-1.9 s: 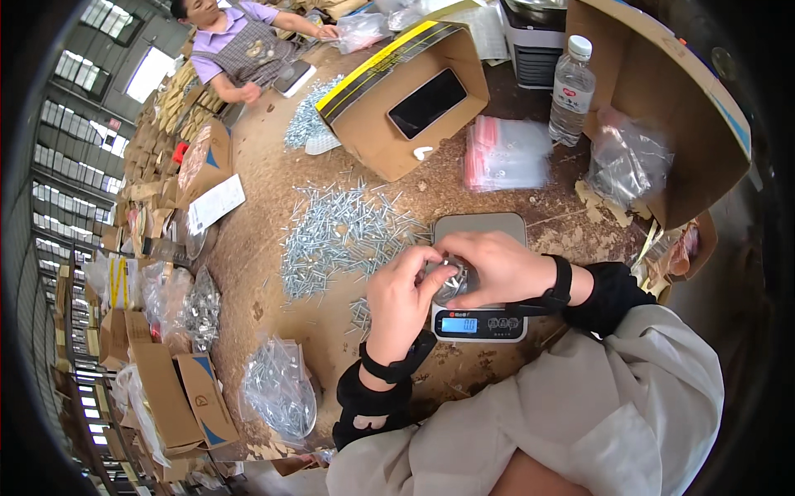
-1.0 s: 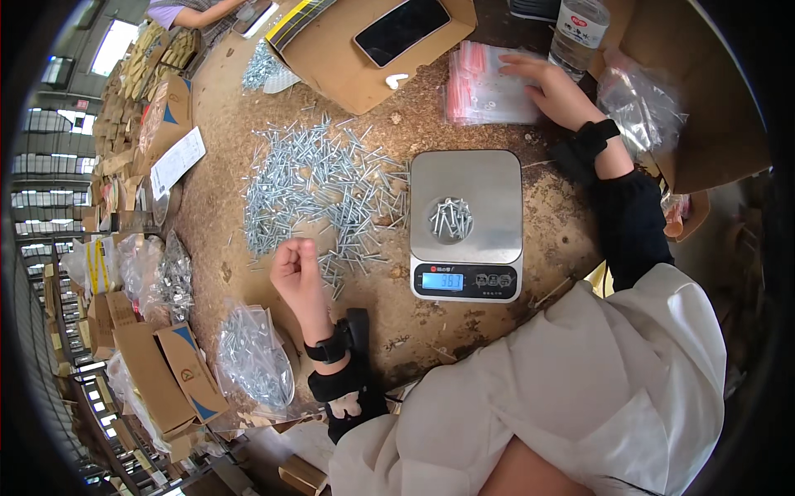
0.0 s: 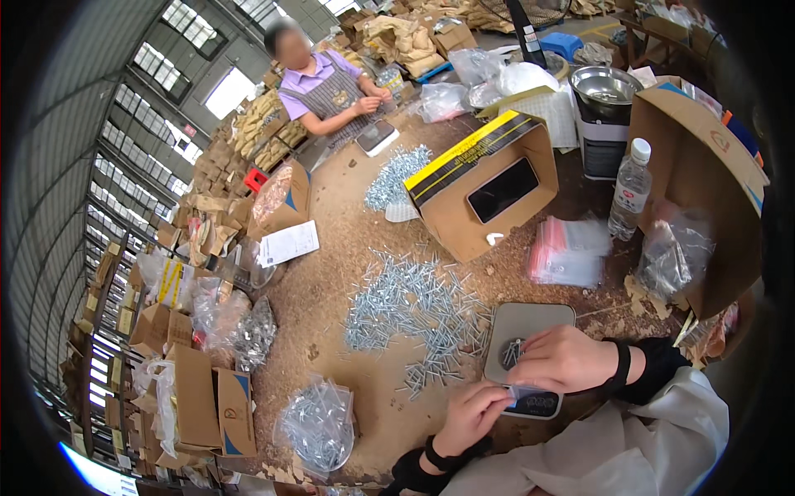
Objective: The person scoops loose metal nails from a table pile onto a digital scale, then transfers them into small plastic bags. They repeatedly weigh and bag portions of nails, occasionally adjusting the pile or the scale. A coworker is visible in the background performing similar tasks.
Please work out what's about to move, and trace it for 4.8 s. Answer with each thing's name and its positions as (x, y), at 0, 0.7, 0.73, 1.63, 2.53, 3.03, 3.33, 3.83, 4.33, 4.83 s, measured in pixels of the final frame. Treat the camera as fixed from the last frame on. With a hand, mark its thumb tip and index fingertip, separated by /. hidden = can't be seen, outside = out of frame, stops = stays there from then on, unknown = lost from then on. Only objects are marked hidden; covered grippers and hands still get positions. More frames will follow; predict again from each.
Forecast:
small clear plastic cup: (513, 353) (513, 353) (513, 353) (513, 353) (532, 389) (534, 339) stops
small clear zip bag: (518, 393) (507, 399) (507, 399) (452, 390) (496, 394) (518, 395) (520, 395) (523, 395) (528, 396) (525, 386)
portion of silver nails: (513, 353) (513, 353) (513, 353) (513, 353) (515, 381) (516, 397) hidden hidden hidden hidden
left hand: (510, 400)/(506, 392) (507, 409)/(508, 407) (506, 408)/(509, 406) (481, 395)/(464, 368) (549, 412)/(545, 366) (540, 407)/(532, 371) (526, 418)/(530, 372) (518, 390)/(515, 387) (522, 396)/(521, 395) (510, 387)/(509, 388)
right hand: (521, 385)/(518, 377) (519, 407)/(508, 404) (519, 407)/(508, 404) (528, 376)/(503, 332) (526, 412)/(497, 360) (542, 362)/(513, 314) (525, 418)/(519, 411) (528, 395)/(535, 389) (528, 399)/(533, 393) (546, 386)/(556, 381)

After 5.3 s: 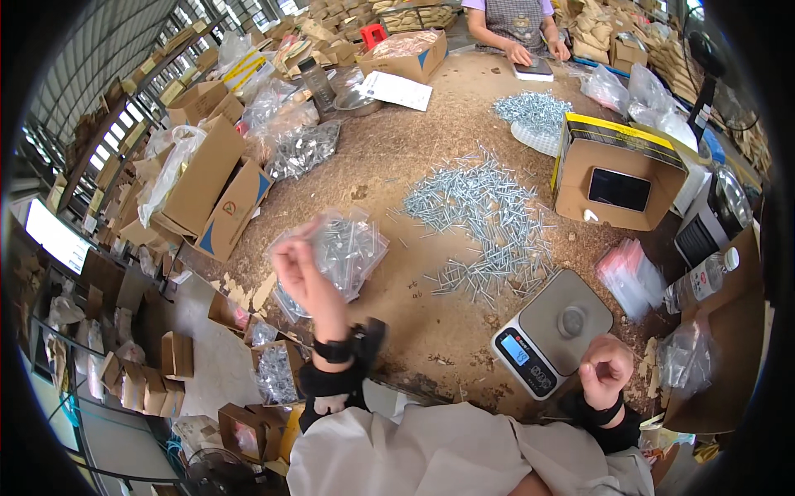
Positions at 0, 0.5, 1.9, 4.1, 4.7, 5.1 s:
handful of silver nails: hidden hidden (477, 244) (559, 323) stops
left hand: (312, 237)/(316, 239) (401, 267)/(386, 242) (489, 257)/(497, 249) (464, 259)/(462, 256) (483, 273)/(479, 255) (503, 272)/(496, 252)
right hand: (576, 364)/(588, 365) (575, 337)/(587, 324) (553, 343)/(572, 295) unknown

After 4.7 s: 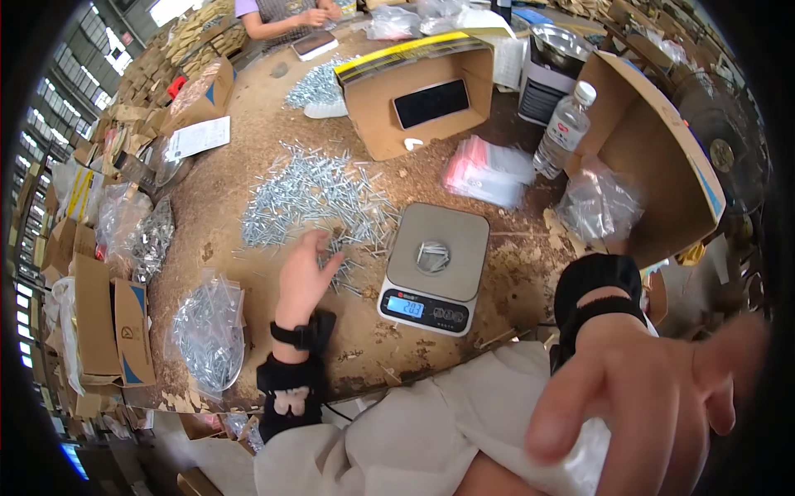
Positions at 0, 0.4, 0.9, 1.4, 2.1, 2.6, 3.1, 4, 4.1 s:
handful of silver nails: hidden hidden hidden (346, 230) (414, 247) (428, 256) (428, 256) hidden hidden
left hand: (339, 254)/(327, 241) (361, 240)/(344, 227) (352, 241)/(340, 233) (359, 235)/(347, 228) (430, 246)/(422, 235) (333, 217)/(324, 213) (312, 216)/(316, 211) (433, 249)/(436, 230) (436, 249)/(438, 230)
right hand: (675, 451)/(699, 440) (679, 353)/(643, 323) (487, 164)/(487, 159) (501, 162)/(500, 155) (504, 163)/(500, 152) (504, 174)/(504, 168) stops

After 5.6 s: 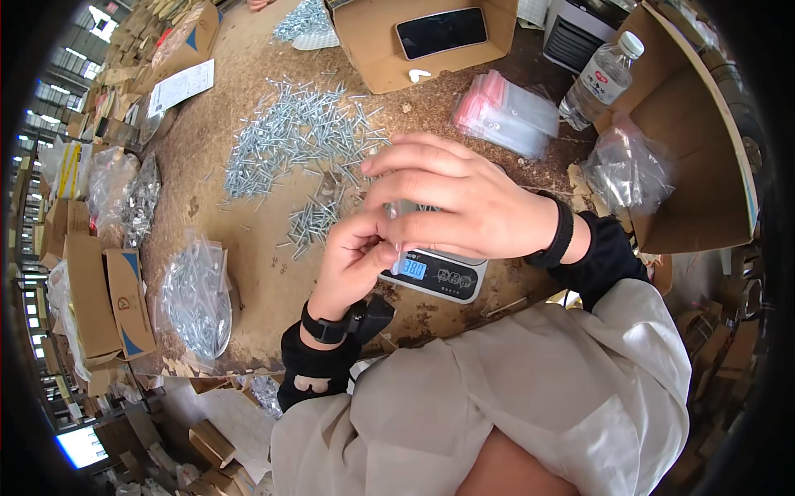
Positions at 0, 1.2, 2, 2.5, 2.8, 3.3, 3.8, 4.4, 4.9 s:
small clear plastic cup: hidden (439, 206) (451, 211) (482, 176) (549, 159) (554, 154) stops
small clear zip bag: hidden hidden hidden hidden hidden (182, 303) (346, 212) (462, 204) (462, 204)
small clear zip bag: (396, 238) (386, 222) (360, 210) (341, 201) hidden hidden hidden (336, 206) (389, 211)
portion of silver nails: hidden hidden hidden hidden hidden hidden (353, 215) (455, 214) (455, 214)
handful of silver nails: hidden (438, 206) (466, 190) (482, 180) (498, 172) (523, 161) (547, 150) (544, 157) (546, 150)
left hand: (396, 239)/(401, 232) (401, 218)/(395, 193) (430, 214)/(424, 207) (353, 194)/(340, 181) (186, 265)/(163, 260) (176, 305)/(171, 298) (318, 206)/(316, 204) (368, 188)/(364, 178) (423, 201)/(417, 182)
right hand: (411, 242)/(392, 229) (457, 227)/(413, 168) (463, 228)/(421, 178) (497, 204)/(476, 158) (550, 184)/(549, 137) (555, 174)/(556, 132) (547, 177)/(557, 118) (548, 183)/(557, 127) (549, 178)/(559, 125)

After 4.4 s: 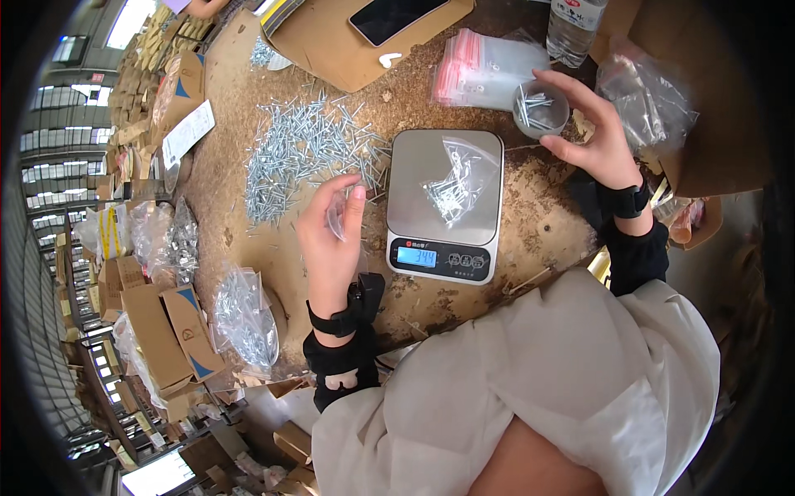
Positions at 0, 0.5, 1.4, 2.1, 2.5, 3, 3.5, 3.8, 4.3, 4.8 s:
small clear plastic cup: (540, 109) (542, 104) (477, 165) (568, 158) (561, 157) stops
small clear zip bag: (460, 182) (460, 182) (359, 204) (429, 184) (429, 188) (425, 275) (422, 278) (404, 268) (390, 209) (382, 221)
small clear zip bag: (338, 213) (387, 207) (331, 257) (360, 217) (359, 223) hidden hidden hidden (411, 294) (337, 277)
portion of silver nails: (450, 197) (450, 197) (361, 218) (433, 203) (432, 203) (424, 227) (414, 252) (407, 271) (388, 233) (367, 226)
handful of silver nails: (535, 110) (537, 102) (472, 168) (567, 160) hidden hidden hidden hidden (551, 166) (551, 166)
left hand: (359, 191)/(356, 181) (415, 190)/(406, 172) (348, 227)/(343, 225) (386, 197)/(377, 183) (374, 203)/(373, 185) (444, 270)/(443, 264) (436, 256)/(448, 260) (390, 229)/(407, 237) (408, 229)/(423, 216) (349, 236)/(346, 242)
right hand: (545, 139)/(538, 73) (547, 133)/(542, 70) (500, 192)/(470, 136) (570, 174)/(563, 122) (443, 157)/(449, 144) (433, 262)/(437, 238) (434, 271)/(434, 247) (429, 282)/(426, 261) (390, 181)/(413, 173) (433, 221)/(396, 219)

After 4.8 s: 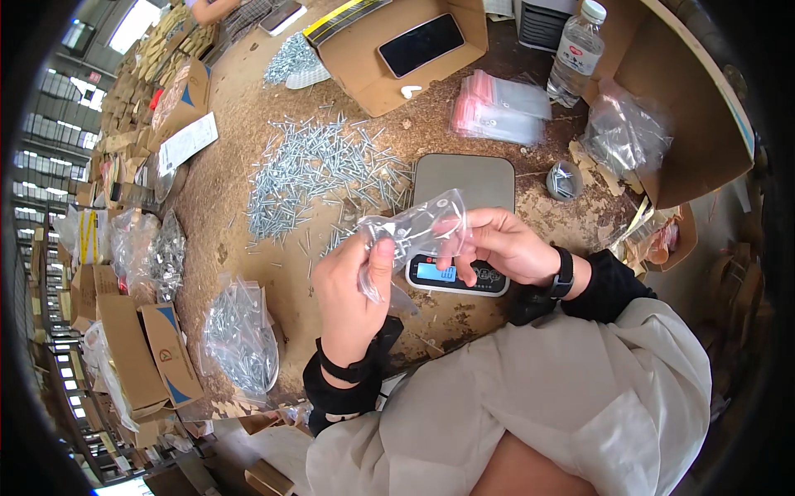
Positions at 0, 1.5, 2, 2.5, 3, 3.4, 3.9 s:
small clear zip bag: (420, 228) (467, 226) (474, 218) (473, 222) (469, 219) (463, 215) (459, 220)
small clear zip bag: (371, 283) hidden (430, 247) (443, 250) (432, 247) (338, 255) (323, 276)
portion of silver nails: (404, 233) hidden (469, 219) (470, 223) (465, 223) (463, 224) (459, 220)
left hand: (390, 240)/(379, 250) (473, 236)/(451, 221) (457, 233)/(437, 216) (461, 238)/(447, 222) (460, 243)/(442, 228) (364, 224)/(342, 203) (341, 239)/(314, 222)
right hand: (466, 229)/(429, 229) (483, 216)/(478, 208) (517, 179)/(513, 180) (497, 227)/(497, 215) (502, 213)/(511, 208) (464, 180)/(471, 163) (395, 177)/(376, 147)

